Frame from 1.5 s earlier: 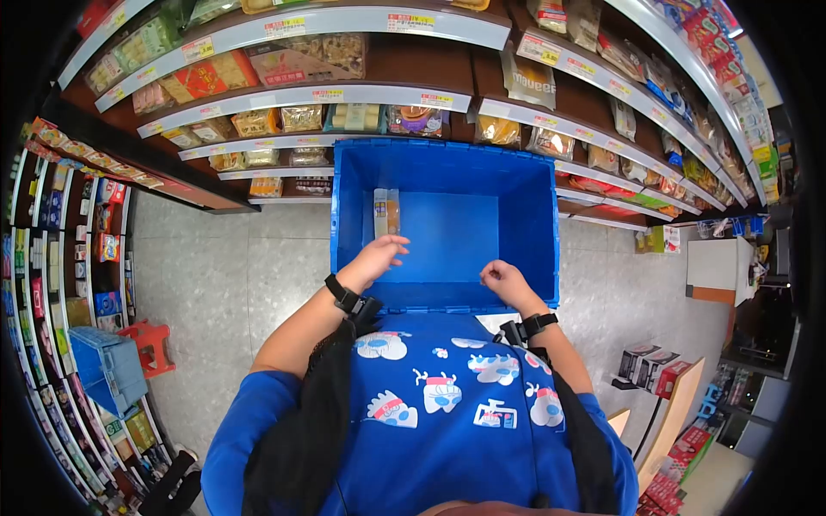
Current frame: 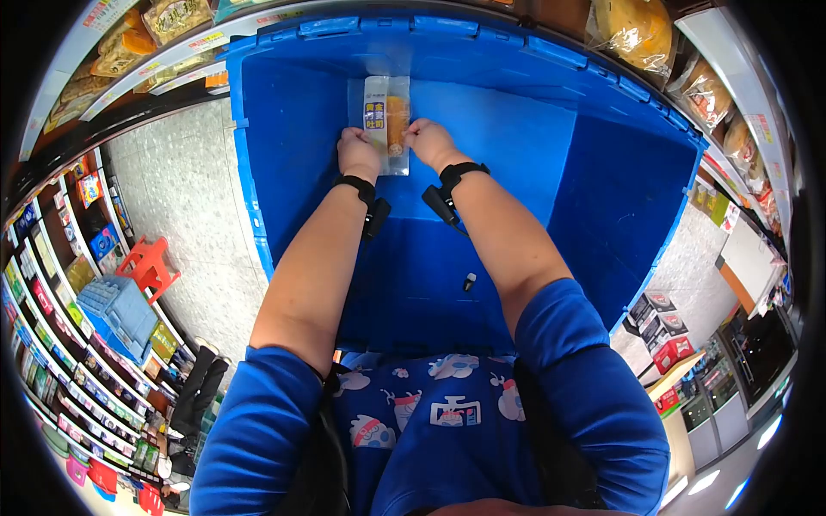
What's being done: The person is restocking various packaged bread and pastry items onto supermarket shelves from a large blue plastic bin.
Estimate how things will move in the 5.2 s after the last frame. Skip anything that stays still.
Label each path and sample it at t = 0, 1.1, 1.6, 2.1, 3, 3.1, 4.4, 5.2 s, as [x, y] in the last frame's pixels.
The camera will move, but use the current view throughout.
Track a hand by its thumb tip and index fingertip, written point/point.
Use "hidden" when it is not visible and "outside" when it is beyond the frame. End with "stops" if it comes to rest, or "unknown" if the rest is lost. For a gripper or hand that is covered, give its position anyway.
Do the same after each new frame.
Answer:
clear toast packet with white and yellow label: [386, 124] [480, 238] [605, 348] [653, 369] [716, 306] [722, 301] [748, 122] [762, 123]
left hand: [363, 134]/[360, 133] [443, 235]/[436, 238] [593, 361]/[583, 358] [650, 387]/[643, 386] [721, 326]/[716, 326] [728, 321]/[723, 322] unknown
right hand: [404, 135]/[410, 134] [516, 256]/[513, 251] [627, 364]/[626, 357] [667, 380]/[667, 374] [729, 323]/[726, 319] [735, 319]/[732, 314] unknown

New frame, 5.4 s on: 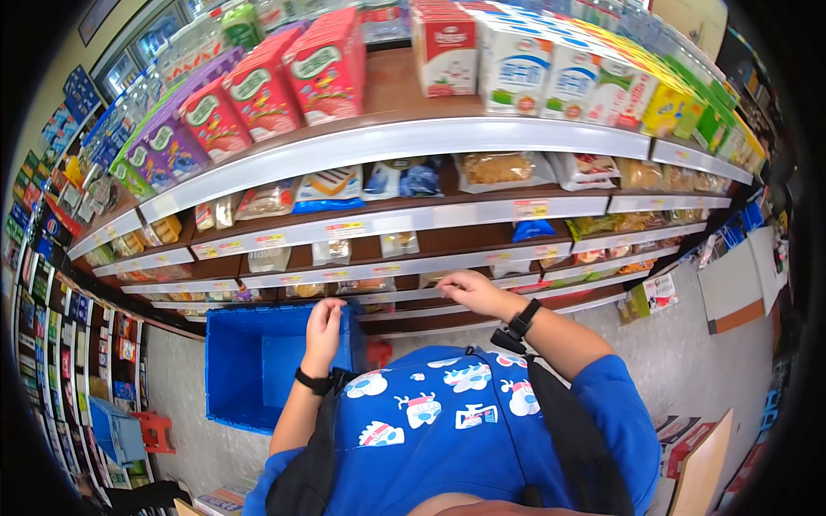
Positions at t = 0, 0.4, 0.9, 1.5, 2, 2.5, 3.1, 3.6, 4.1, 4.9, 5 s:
left hand: [337, 308]/[341, 304] [417, 315]/[422, 312] [491, 330]/[493, 325] [481, 300]/[482, 296] [517, 284]/[517, 280] [608, 287]/[607, 284] [631, 273]/[628, 271] [628, 276]/[626, 271] [644, 221]/[637, 190] [647, 173]/[635, 146] [642, 173]/[629, 148]
right hand: [445, 289]/[440, 286] [551, 295]/[544, 294] [602, 305]/[596, 302] [602, 294]/[596, 291] [625, 296]/[620, 293] [670, 310]/[666, 307] [676, 304]/[672, 302] [664, 277]/[660, 274] [674, 228]/[669, 217] [662, 164]/[653, 156] [658, 162]/[647, 156]

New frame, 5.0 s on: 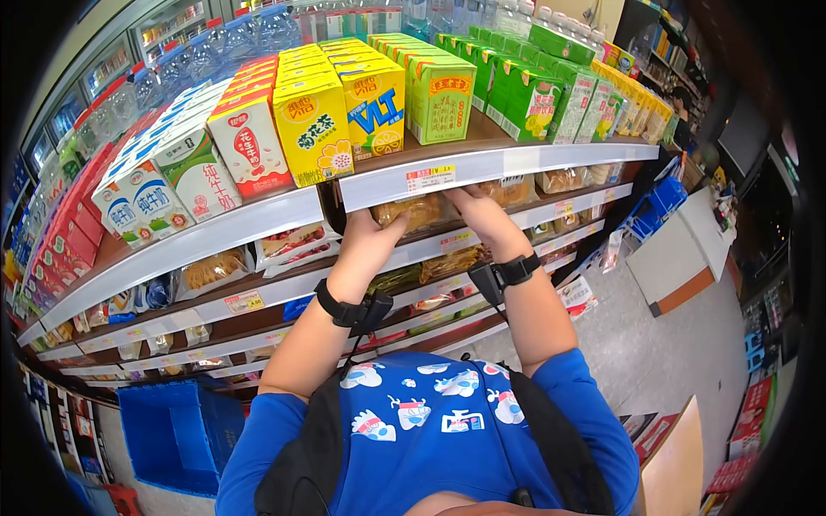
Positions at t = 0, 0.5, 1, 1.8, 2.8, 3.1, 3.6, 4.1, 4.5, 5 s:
bagged bread with navy piano-key label: [413, 212] [416, 215] [418, 216] [426, 243] [476, 400] [432, 440] [309, 503] [276, 490] [243, 471] [186, 477]
left hand: [407, 215]/[387, 183] [405, 210]/[397, 191] [403, 208]/[398, 189] [418, 283]/[388, 229] [485, 450]/[461, 414] [437, 490]/[407, 457] outside/[275, 514] outside/[241, 497] [236, 509]/[209, 477] [179, 501]/[163, 473]
right hand: [447, 186]/[439, 179] [437, 183]/[432, 179] [441, 189]/[432, 179] [461, 266]/[461, 230] [506, 430]/[506, 393] [466, 471]/[469, 435] outside/[337, 508] outside/[299, 494] [264, 505]/[260, 474] [200, 509]/[196, 484]

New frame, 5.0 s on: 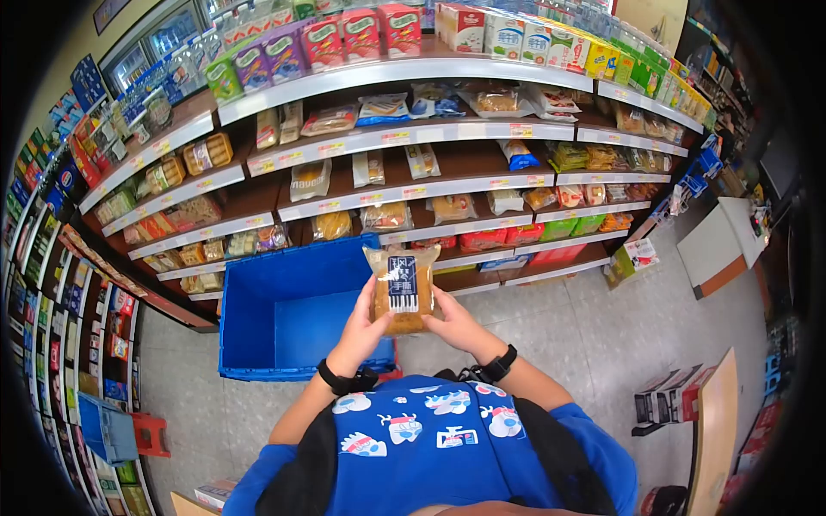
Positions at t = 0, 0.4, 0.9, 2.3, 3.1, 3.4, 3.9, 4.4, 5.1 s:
bagged bread with navy piano-key label: [403, 289] [363, 310] [348, 313] [353, 327] [357, 335] [357, 335] [357, 335] [357, 335] hidden
left hand: [399, 312]/[384, 276] [355, 331]/[340, 295] [337, 324]/[324, 303] [346, 320]/[340, 326] [300, 308]/[308, 311] [275, 320]/[280, 316] [355, 326]/[362, 319] [442, 329]/[445, 321] [494, 246]/[494, 241]
right hand: [426, 320]/[431, 284] [388, 336]/[396, 301] [369, 332]/[370, 309] [367, 317]/[373, 329] [336, 296]/[333, 297] [369, 315]/[366, 312] [479, 354]/[476, 346] [554, 370]/[550, 362] [578, 302]/[575, 296]

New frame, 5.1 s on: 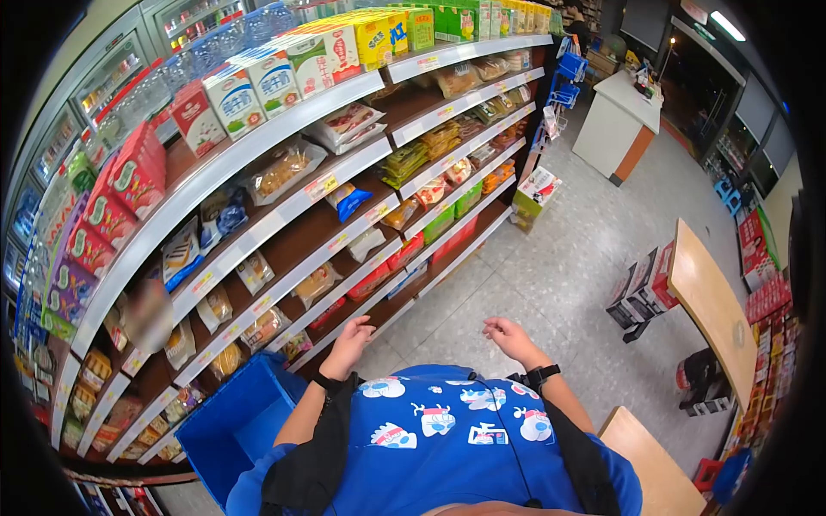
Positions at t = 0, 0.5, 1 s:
left hand: [370, 329]/[370, 317] [398, 261]/[397, 257] [409, 198]/[401, 195]
right hand: [493, 331]/[487, 323] [513, 278]/[507, 274] [500, 211]/[492, 209]

